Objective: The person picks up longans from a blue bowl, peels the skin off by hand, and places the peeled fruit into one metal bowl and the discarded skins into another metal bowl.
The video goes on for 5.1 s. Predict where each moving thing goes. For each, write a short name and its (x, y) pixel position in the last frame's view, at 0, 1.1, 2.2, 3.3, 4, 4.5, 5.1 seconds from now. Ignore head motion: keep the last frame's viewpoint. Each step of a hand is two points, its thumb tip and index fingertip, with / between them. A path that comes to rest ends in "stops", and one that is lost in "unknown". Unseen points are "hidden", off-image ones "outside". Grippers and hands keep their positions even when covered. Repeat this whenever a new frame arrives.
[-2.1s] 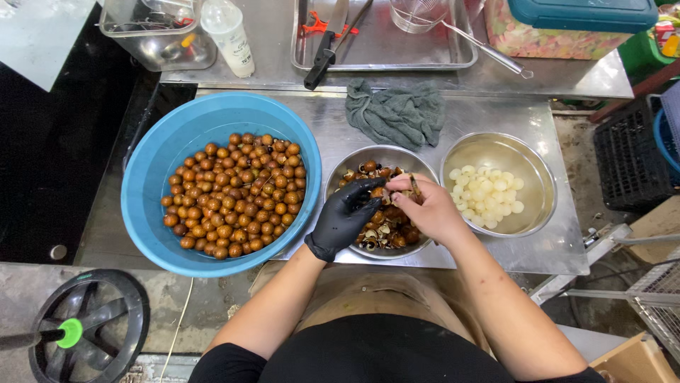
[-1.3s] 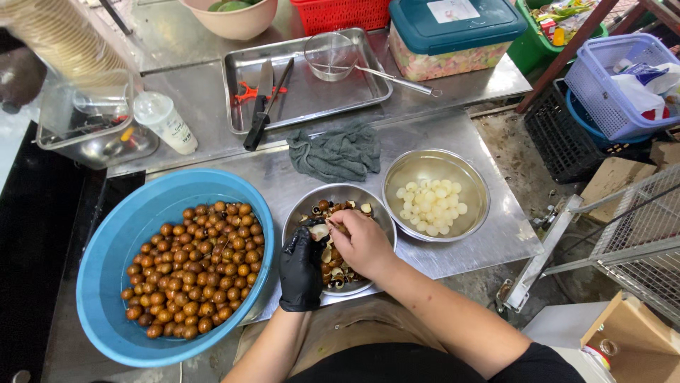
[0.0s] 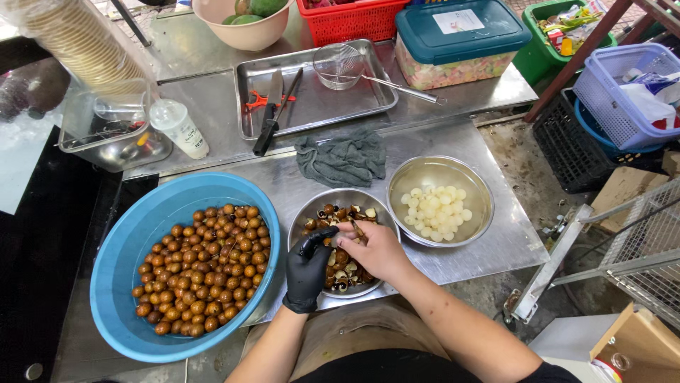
slim brass-tipped pitting knife: (358, 231) (444, 237) hidden hidden (327, 256) (321, 261) (320, 262)
longan: hidden hidden (296, 252) (319, 258) (312, 252) stops
left hand: (326, 247)/(330, 231) (211, 245)/(210, 235) (290, 259)/(300, 232) (311, 260)/(324, 252) (306, 260)/(311, 237) (314, 264)/(315, 244) (308, 265)/(308, 242)
right hand: (342, 241)/(339, 228) (429, 246)/(432, 231) (341, 283)/(325, 260) (335, 269)/(312, 251) (335, 264)/(331, 262) (326, 267)/(325, 264) (326, 269)/(324, 264)

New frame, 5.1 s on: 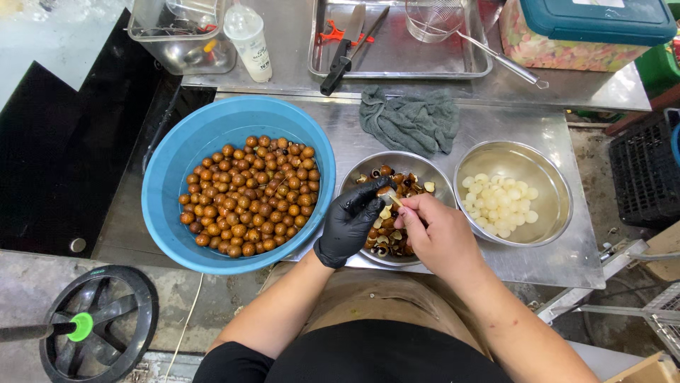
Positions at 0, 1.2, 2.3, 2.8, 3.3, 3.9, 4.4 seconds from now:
slim brass-tipped pitting knife: (398, 203) (396, 209) (385, 223) (392, 216) stops
longan: (386, 195) (384, 202) (379, 220) (382, 210) (381, 222) stops
left hand: (380, 203)/(385, 180) (377, 201)/(389, 185) (375, 184)/(374, 213) (377, 207)/(383, 201) (382, 206)/(377, 221) (378, 210)/(384, 223) (385, 225)/(390, 201)
right hand: (404, 211)/(402, 206) (403, 218)/(403, 209) (385, 229)/(395, 229) (392, 222)/(397, 220) (392, 229)/(395, 230) (391, 229)/(398, 228) (397, 231)/(404, 232)

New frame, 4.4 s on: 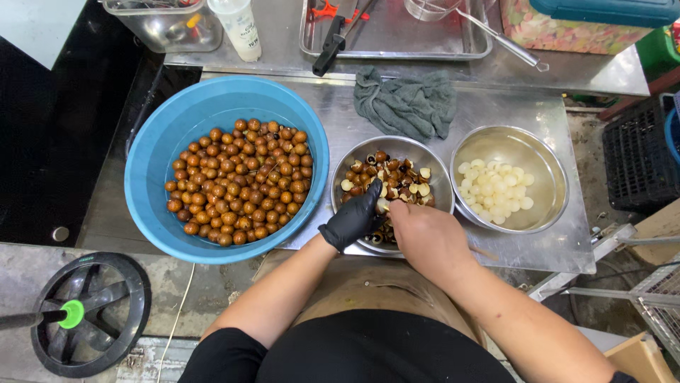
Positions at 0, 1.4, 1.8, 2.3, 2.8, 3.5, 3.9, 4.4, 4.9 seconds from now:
slim brass-tipped pitting knife: (388, 206) (412, 193) (399, 187) hidden hidden (414, 200) (427, 205) (454, 205) (552, 211)
longan: (381, 204) (387, 192) (387, 192) (393, 194) (400, 197) (381, 186) (405, 199) (427, 193) hidden
left hand: (382, 210)/(388, 184) (386, 203)/(392, 183) (385, 201)/(388, 183) (386, 195)/(389, 178) (389, 195)/(389, 188) (361, 177)/(368, 167) (396, 201)/(397, 187) (395, 189)/(403, 177) (247, 248)/(270, 214)
right hand: (395, 218)/(402, 219) (399, 198)/(399, 191) (397, 192)/(398, 181) (400, 190)/(403, 183) (408, 183)/(413, 180) (396, 199)/(398, 193) (411, 201)/(413, 189) (441, 200)/(442, 195) (528, 206)/(536, 198)

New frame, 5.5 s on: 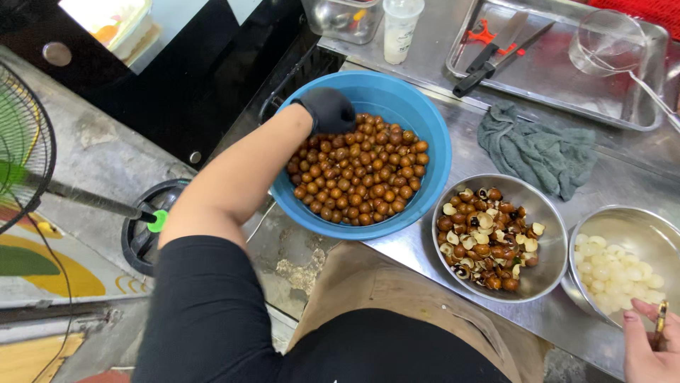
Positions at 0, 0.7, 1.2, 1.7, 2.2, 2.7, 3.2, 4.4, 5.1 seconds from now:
slim brass-tipped pitting knife: (660, 322) hidden hidden hidden hidden (516, 238) (518, 233) (497, 240) (507, 241)
longan: hidden (422, 159) (500, 214) (494, 220) (500, 233) (494, 230) (497, 216) (470, 236) (490, 233)
left hand: (353, 128)/(352, 121) (412, 164)/(423, 150) (487, 214)/(506, 198) (489, 224)/(501, 213) (497, 235)/(509, 228) (491, 232)/(507, 213) (490, 226)/(503, 205) (473, 222)/(484, 222) (493, 233)/(497, 225)
right hand: (628, 316)/(636, 314) (528, 278)/(515, 261) (533, 254)/(529, 212) (527, 251)/(513, 212) (532, 247)/(523, 217) (516, 247)/(522, 220) (521, 246)/(517, 235) (505, 249)/(507, 246) (510, 249)/(510, 244)

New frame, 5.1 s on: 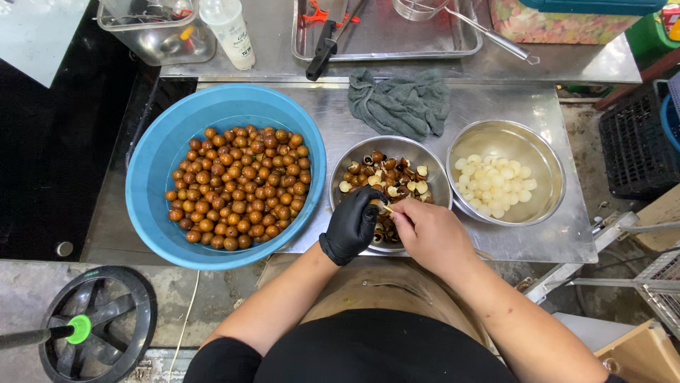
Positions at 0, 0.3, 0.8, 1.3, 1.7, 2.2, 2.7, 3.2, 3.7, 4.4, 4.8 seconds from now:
slim brass-tipped pitting knife: (389, 210) (391, 212) (388, 214) (386, 215) (387, 210) (385, 210) (409, 192) (416, 195) (415, 218) (478, 194) (514, 180)
longan: (377, 205) (382, 211) (381, 209) (379, 208) (380, 202) (379, 201) (384, 191) (389, 193) (393, 189) (437, 191) hidden
left hand: (378, 205)/(381, 195) (374, 201)/(385, 211) (383, 206)/(380, 214) (369, 190)/(384, 207) (368, 187)/(384, 199) (369, 189)/(381, 190) (379, 202)/(384, 182) (380, 203)/(386, 185) (389, 200)/(390, 177) (384, 206)/(382, 173) (225, 197)/(235, 191)
right hand: (393, 216)/(393, 211) (397, 220)/(398, 214) (399, 218)/(399, 216) (394, 213)/(385, 225) (393, 211)/(384, 221) (390, 210)/(380, 219) (399, 197)/(397, 189) (401, 194)/(401, 188) (404, 189)/(403, 187) (452, 193)/(455, 186) (514, 189)/(521, 178)

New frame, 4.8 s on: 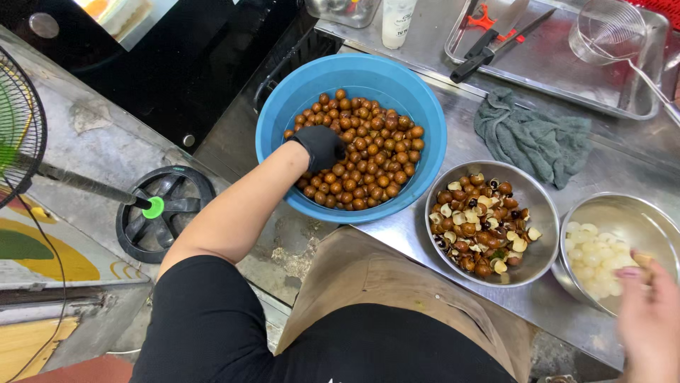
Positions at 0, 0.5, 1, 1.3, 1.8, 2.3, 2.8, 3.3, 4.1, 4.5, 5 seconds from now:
slim brass-tipped pitting knife: (644, 266) (529, 284) hidden hidden hidden hidden hidden hidden (508, 231) (494, 223) (499, 221)
longan: hidden hidden (480, 201) (480, 209) (484, 222) (481, 222) (472, 242) (474, 220) (482, 215) (484, 207) (484, 210)
left hand: (333, 156)/(341, 154) (354, 167)/(357, 153) (465, 196)/(487, 191) (483, 223)/(497, 197) (476, 219)/(493, 213) (476, 225)/(490, 217) (470, 232)/(482, 242) (466, 217)/(481, 214) (478, 222)/(492, 203) stops
right hand: (641, 276)/(654, 268) (529, 294)/(537, 266) (514, 252)/(516, 210) (522, 254)/(528, 208) (520, 258)/(513, 213) (512, 250)/(500, 213) (513, 230)/(507, 212) (503, 249)/(498, 209) (504, 242)/(505, 219) (501, 240)/(497, 231) (502, 232)/(503, 221)

